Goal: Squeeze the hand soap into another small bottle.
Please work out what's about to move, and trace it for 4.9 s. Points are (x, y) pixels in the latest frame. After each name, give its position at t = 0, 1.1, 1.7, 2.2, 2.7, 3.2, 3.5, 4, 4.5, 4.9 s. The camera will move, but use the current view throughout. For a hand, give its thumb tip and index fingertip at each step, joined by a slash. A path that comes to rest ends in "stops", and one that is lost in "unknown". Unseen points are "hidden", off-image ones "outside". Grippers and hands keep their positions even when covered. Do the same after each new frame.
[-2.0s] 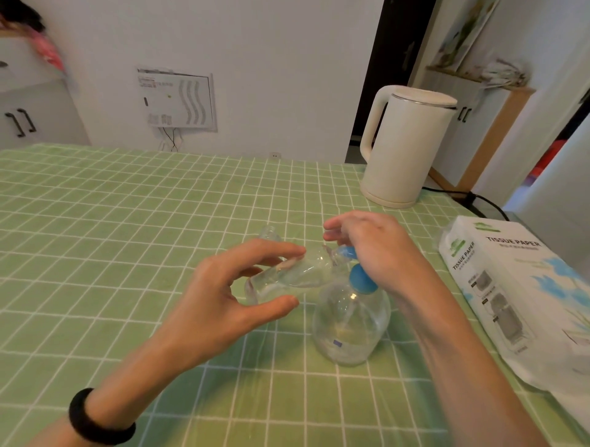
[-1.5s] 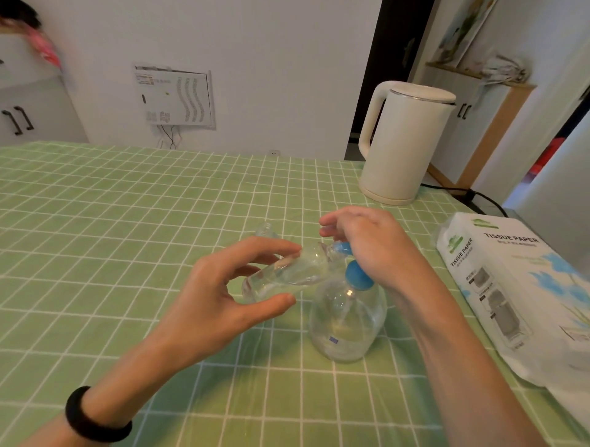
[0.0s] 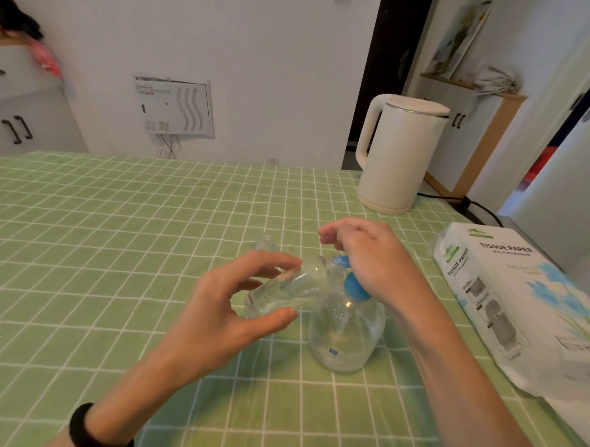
right hand: (343, 228)/(315, 231) (340, 233)/(312, 233) stops

